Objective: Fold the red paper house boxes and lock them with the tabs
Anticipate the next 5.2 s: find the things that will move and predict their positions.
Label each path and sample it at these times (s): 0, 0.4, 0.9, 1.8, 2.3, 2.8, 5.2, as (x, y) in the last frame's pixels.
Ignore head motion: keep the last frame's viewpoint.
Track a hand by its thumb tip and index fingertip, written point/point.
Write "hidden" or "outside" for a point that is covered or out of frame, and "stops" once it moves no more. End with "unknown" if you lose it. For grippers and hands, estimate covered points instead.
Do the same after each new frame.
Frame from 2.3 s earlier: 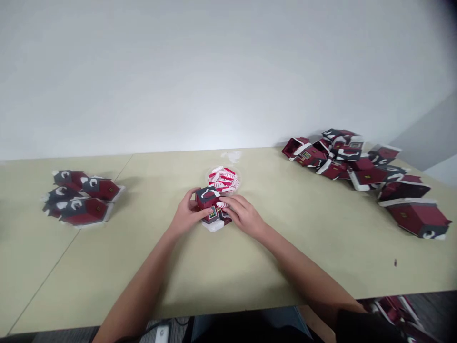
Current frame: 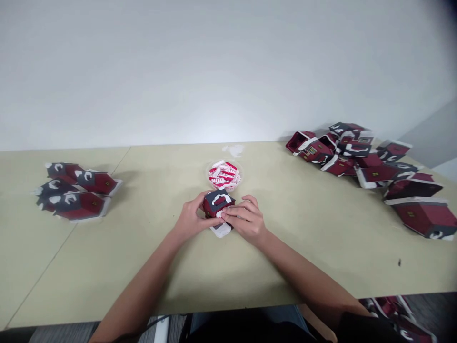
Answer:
red paper house with dark snowy roof: (219, 211) (218, 209) (219, 207) (219, 209) (219, 209) (219, 208) (7, 264)
red paper house with dark snowy roof: (315, 151) (315, 151) (315, 151) (315, 151) (315, 151) (315, 151) (304, 154)
red-and-white striped awning piece: (221, 213) (220, 215) (222, 218) (220, 220) (220, 219) (220, 211) (19, 256)
left hand: (224, 220)/(216, 194) (223, 219)/(217, 193) (221, 220)/(218, 193) (220, 223)/(218, 194) (220, 222)/(219, 195) (222, 218)/(215, 193) (141, 212)/(67, 211)
right hand: (225, 215)/(219, 219) (224, 215)/(220, 219) (227, 218)/(221, 224) (226, 219)/(219, 224) (226, 217)/(218, 223) (226, 217)/(225, 211) (299, 159)/(316, 144)

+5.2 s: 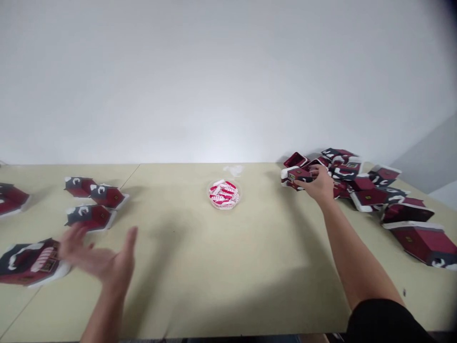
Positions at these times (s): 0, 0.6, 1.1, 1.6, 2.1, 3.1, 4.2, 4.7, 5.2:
red paper house with dark snowy roof: (298, 176) (241, 243) (236, 243) (216, 224) (223, 228) (229, 227) stops
red-and-white striped awning piece: hidden hidden hidden (236, 212) (234, 225) (234, 237) stops
left hand: (148, 224)/(89, 219) (233, 252)/(224, 219) (235, 253)/(230, 228) (224, 236)/(205, 214) (228, 248)/(219, 211) (226, 249)/(217, 217) stops
right hand: (295, 181)/(310, 167) (236, 246)/(223, 226) (233, 195)/(230, 197) (243, 216)/(241, 209) (234, 232)/(229, 216) (225, 253)/(231, 227) (224, 254)/(231, 230) stops

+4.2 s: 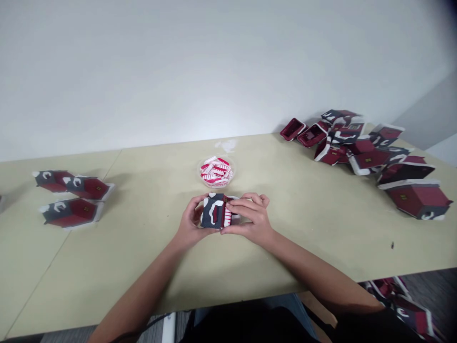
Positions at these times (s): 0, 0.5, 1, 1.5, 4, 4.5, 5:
red paper house with dark snowy roof: (217, 212) (217, 212) (217, 212) (218, 212) hidden hidden (24, 246)
red paper house with dark snowy roof: (368, 157) (368, 157) (368, 157) (368, 157) (370, 160) (249, 216) (221, 220)
red-and-white striped awning piece: (227, 216) (228, 217) (227, 216) (227, 216) hidden hidden (28, 235)
right hand: (219, 233)/(225, 210) (219, 232)/(225, 210) (219, 234)/(224, 211) (218, 234)/(224, 211) (364, 150)/(408, 138) (244, 227)/(246, 191) (215, 175)/(213, 176)

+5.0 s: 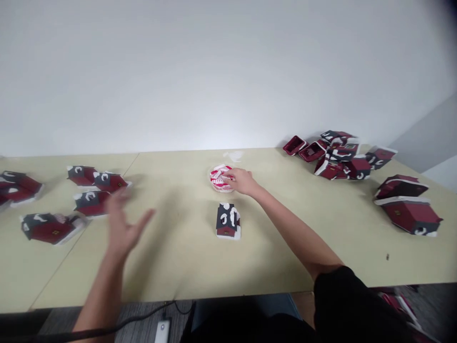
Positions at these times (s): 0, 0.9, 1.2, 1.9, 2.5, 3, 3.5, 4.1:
red paper house with dark snowy roof: (228, 221) (221, 206) stops
right hand: (225, 180)/(223, 180) (230, 201)/(228, 201) (231, 203)/(227, 191) (228, 209)/(228, 198) (228, 209)/(226, 201) (228, 211)/(227, 203) (232, 213)/(228, 203) (232, 213)/(232, 207)

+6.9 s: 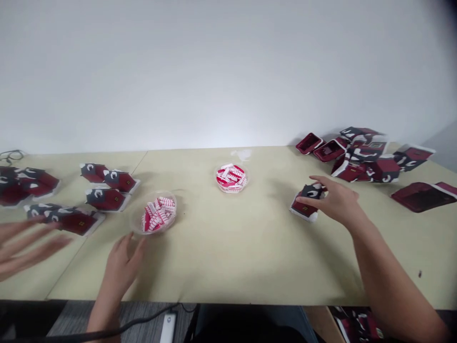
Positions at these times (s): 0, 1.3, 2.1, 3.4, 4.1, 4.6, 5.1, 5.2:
red paper house with dark snowy roof: (308, 201) (255, 214) (204, 201) stops
clear bowl of red-and-white striped pieces: hidden (219, 172) (219, 172) (248, 153) (247, 152) (244, 153) stops
right hand: (297, 196)/(310, 179) (266, 207)/(263, 186) (239, 181)/(236, 175) (253, 156)/(256, 157) (251, 157)/(254, 159) (247, 158)/(249, 159) stops

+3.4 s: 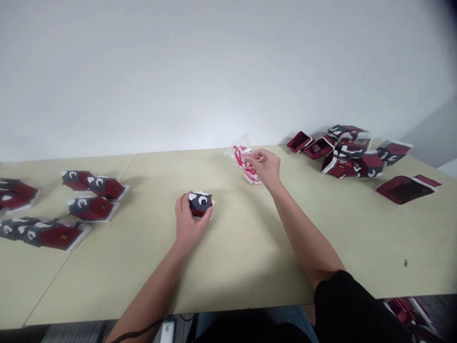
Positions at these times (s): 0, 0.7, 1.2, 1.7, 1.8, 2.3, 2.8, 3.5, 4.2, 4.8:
red paper house with dark snowy roof: (200, 204) (201, 205) (200, 203) (201, 203) (201, 204) (201, 204) (200, 204) (192, 194) (196, 200) hidden
clear bowl of red-and-white striped pieces: (241, 154) (241, 153) (237, 155) (237, 155) (237, 155) (227, 172) (223, 174) stops
red-and-white striped awning piece: hidden hidden hidden hidden hidden hidden hidden (228, 179) (209, 196) (208, 197)
left hand: (208, 208)/(195, 194) (209, 208)/(195, 194) (209, 207)/(195, 194) (209, 207)/(195, 193) (209, 208)/(195, 194) (209, 207)/(195, 193) (208, 209)/(190, 190) (204, 202)/(180, 180) (208, 213)/(187, 192) unknown
right hand: (247, 157)/(249, 158) (244, 158)/(247, 160) (241, 159)/(243, 160) (240, 161)/(242, 162) (240, 160)/(242, 163) (226, 179)/(222, 181) (231, 170)/(229, 167) (223, 179)/(222, 173) (209, 198)/(207, 198) (215, 198)/(205, 197)

